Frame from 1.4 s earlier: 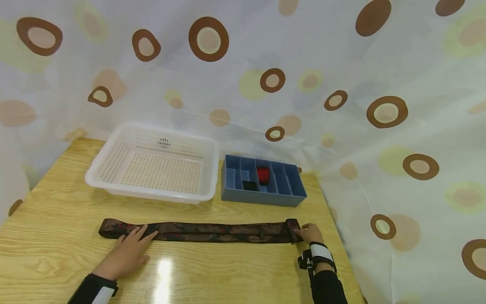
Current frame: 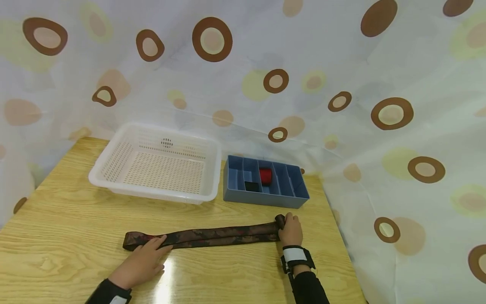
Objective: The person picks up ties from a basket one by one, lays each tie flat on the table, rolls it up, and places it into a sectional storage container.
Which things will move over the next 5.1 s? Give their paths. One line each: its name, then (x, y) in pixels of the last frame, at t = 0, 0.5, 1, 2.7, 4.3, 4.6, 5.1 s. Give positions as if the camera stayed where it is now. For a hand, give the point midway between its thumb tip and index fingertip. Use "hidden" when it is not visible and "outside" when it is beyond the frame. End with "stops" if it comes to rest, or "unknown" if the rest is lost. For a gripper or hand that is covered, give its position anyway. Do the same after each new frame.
dark brown patterned tie: (207, 237) (207, 236) (211, 239) (214, 241) (210, 245) (213, 240) (206, 254)
left hand: (178, 255) (177, 254) (184, 266) unknown
right hand: (288, 223) (285, 221) (278, 215) (252, 219) (231, 216) (228, 222) (217, 230)

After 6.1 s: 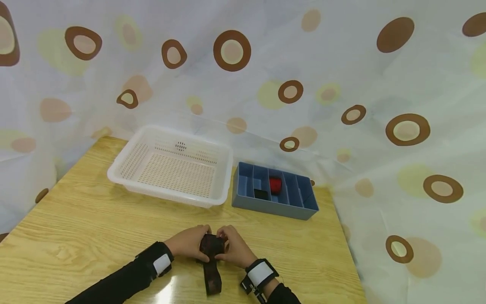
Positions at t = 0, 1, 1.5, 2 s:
dark brown patterned tie: (212, 255) (207, 267) (218, 243) (284, 183)
left hand: (219, 245) (215, 261) (226, 234) (220, 227)
right hand: (222, 242) (214, 262) (227, 231) (293, 179)

